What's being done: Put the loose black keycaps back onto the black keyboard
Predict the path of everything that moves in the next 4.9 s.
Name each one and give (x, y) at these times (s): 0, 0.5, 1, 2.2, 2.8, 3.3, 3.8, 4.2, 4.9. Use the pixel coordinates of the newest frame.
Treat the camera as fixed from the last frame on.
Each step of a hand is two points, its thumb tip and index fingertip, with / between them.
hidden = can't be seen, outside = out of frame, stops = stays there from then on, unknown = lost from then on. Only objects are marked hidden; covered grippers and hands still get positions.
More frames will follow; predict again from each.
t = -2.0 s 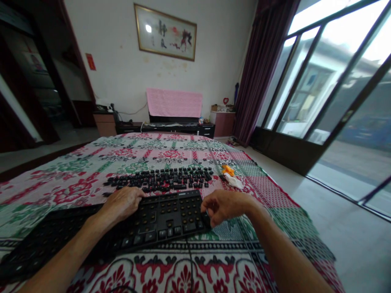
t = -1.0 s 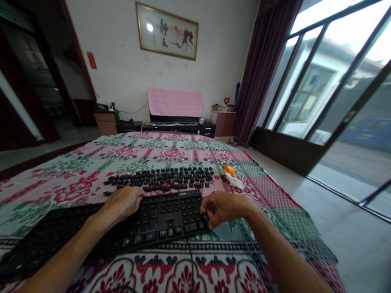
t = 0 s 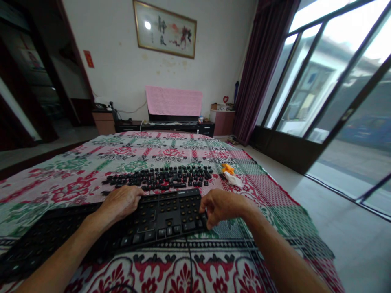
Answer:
long black keycap: (204, 217) (204, 217) (204, 217) (208, 209) (209, 210) (209, 211) (209, 212) (208, 213) (206, 218)
right hand: (212, 230)/(202, 216) (211, 227)/(203, 214) (211, 227)/(203, 218) (217, 215)/(203, 209) (218, 214)/(204, 208) (220, 218)/(204, 211) (219, 219)/(204, 211) (219, 222)/(204, 211) (215, 227)/(202, 215)

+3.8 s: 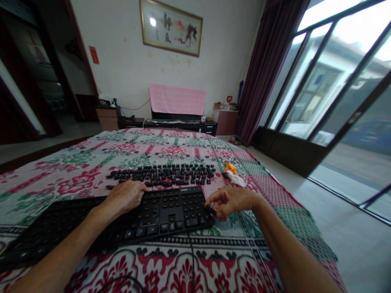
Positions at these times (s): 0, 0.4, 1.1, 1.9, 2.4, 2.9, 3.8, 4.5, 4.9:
long black keycap: (211, 210) (211, 211) (208, 215) stops
right hand: (222, 217)/(206, 209) (221, 220)/(206, 208) (218, 225)/(204, 213) (215, 226)/(206, 215) (215, 225)/(207, 216) (215, 225)/(206, 216) (215, 225)/(207, 219) (214, 225)/(208, 219) (214, 225)/(211, 218)

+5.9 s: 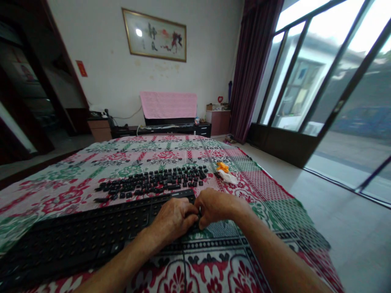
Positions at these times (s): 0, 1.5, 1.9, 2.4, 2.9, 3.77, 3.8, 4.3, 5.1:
long black keycap: (199, 216) (196, 208) (195, 208) (195, 209) (194, 208) (195, 211) (195, 211) (195, 212) (198, 220)
left hand: (196, 217)/(197, 219) (191, 216)/(189, 214) (192, 217)/(188, 214) (192, 219)/(188, 216) (192, 218)/(189, 220) (191, 218)/(191, 220) (191, 218)/(191, 220) (191, 219)/(191, 222) (190, 216)/(192, 218)
right hand: (203, 229)/(198, 218) (202, 209)/(191, 207) (203, 212)/(193, 207) (203, 211)/(191, 209) (202, 211)/(190, 207) (199, 208)/(194, 210) (199, 208)/(194, 210) (199, 208)/(194, 210) (200, 216)/(197, 218)

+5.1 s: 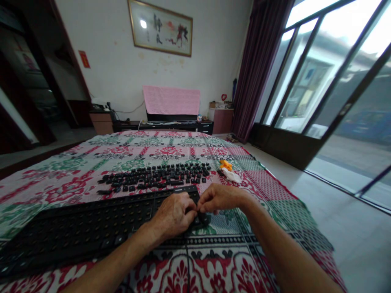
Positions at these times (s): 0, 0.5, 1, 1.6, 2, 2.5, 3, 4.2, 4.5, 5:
long black keycap: (202, 216) (198, 215) (197, 214) (197, 214) (197, 214) (198, 215) (198, 214) (200, 203) (199, 202) hidden
left hand: (194, 212)/(195, 214) (202, 224)/(196, 213) (203, 224)/(197, 212) (204, 223)/(198, 214) (205, 224)/(199, 215) (204, 225)/(200, 215) (205, 223)/(198, 214) (200, 208)/(195, 212) (198, 201)/(191, 211) (196, 207)/(192, 213)
right hand: (205, 212)/(201, 214) (203, 210)/(201, 212) (203, 211)/(203, 212) (202, 212)/(203, 212) (204, 212)/(204, 212) (205, 214)/(204, 213) (204, 213)/(204, 212) (210, 206)/(199, 203) (207, 202)/(197, 200) (202, 204)/(198, 208)

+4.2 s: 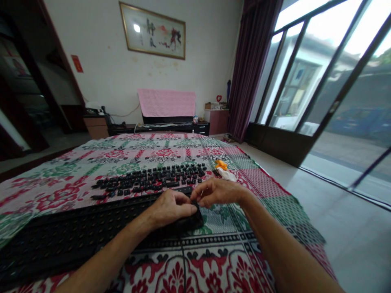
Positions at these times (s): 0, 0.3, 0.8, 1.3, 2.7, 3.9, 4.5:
long black keycap: (194, 203) (193, 202) hidden hidden (200, 192) (194, 201) (195, 208)
left hand: (194, 208)/(190, 212) (192, 201)/(186, 211) (190, 207)/(187, 214) (194, 207)/(194, 212) (178, 242)/(180, 191) (178, 233)/(180, 188) (178, 233)/(180, 189)
right hand: (204, 206)/(193, 203) (201, 201)/(192, 200) (196, 204)/(193, 208) (200, 211)/(193, 207) (210, 192)/(197, 187) (204, 208)/(192, 202) (204, 213)/(194, 204)

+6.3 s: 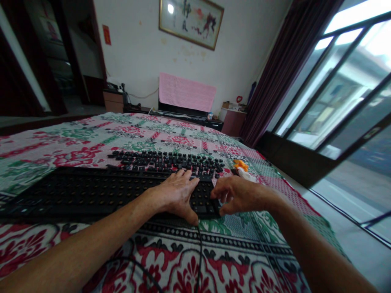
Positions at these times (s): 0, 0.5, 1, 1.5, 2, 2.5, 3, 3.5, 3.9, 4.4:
long black keycap: (216, 205) (216, 205) (215, 207) (216, 207) (218, 219) stops
small black keycap: hidden hidden hidden hidden (219, 175) (217, 175) (218, 175) (219, 174) (212, 204) (209, 212)
left hand: (197, 226)/(199, 179) (197, 225)/(198, 179) (196, 225)/(198, 179) (196, 227)/(198, 179) (199, 233)/(203, 182) (150, 157)/(148, 162) (161, 167)/(159, 172) (169, 178)/(170, 177) (172, 181)/(174, 181) (169, 181)/(172, 182)
right hand: (224, 213)/(214, 201) (221, 212)/(213, 199) (220, 214)/(211, 202) (221, 208)/(213, 204) (227, 172)/(222, 173) (221, 174)/(217, 174) (222, 178)/(217, 174) (223, 177)/(218, 176) (220, 210)/(210, 204) (217, 217)/(208, 209)

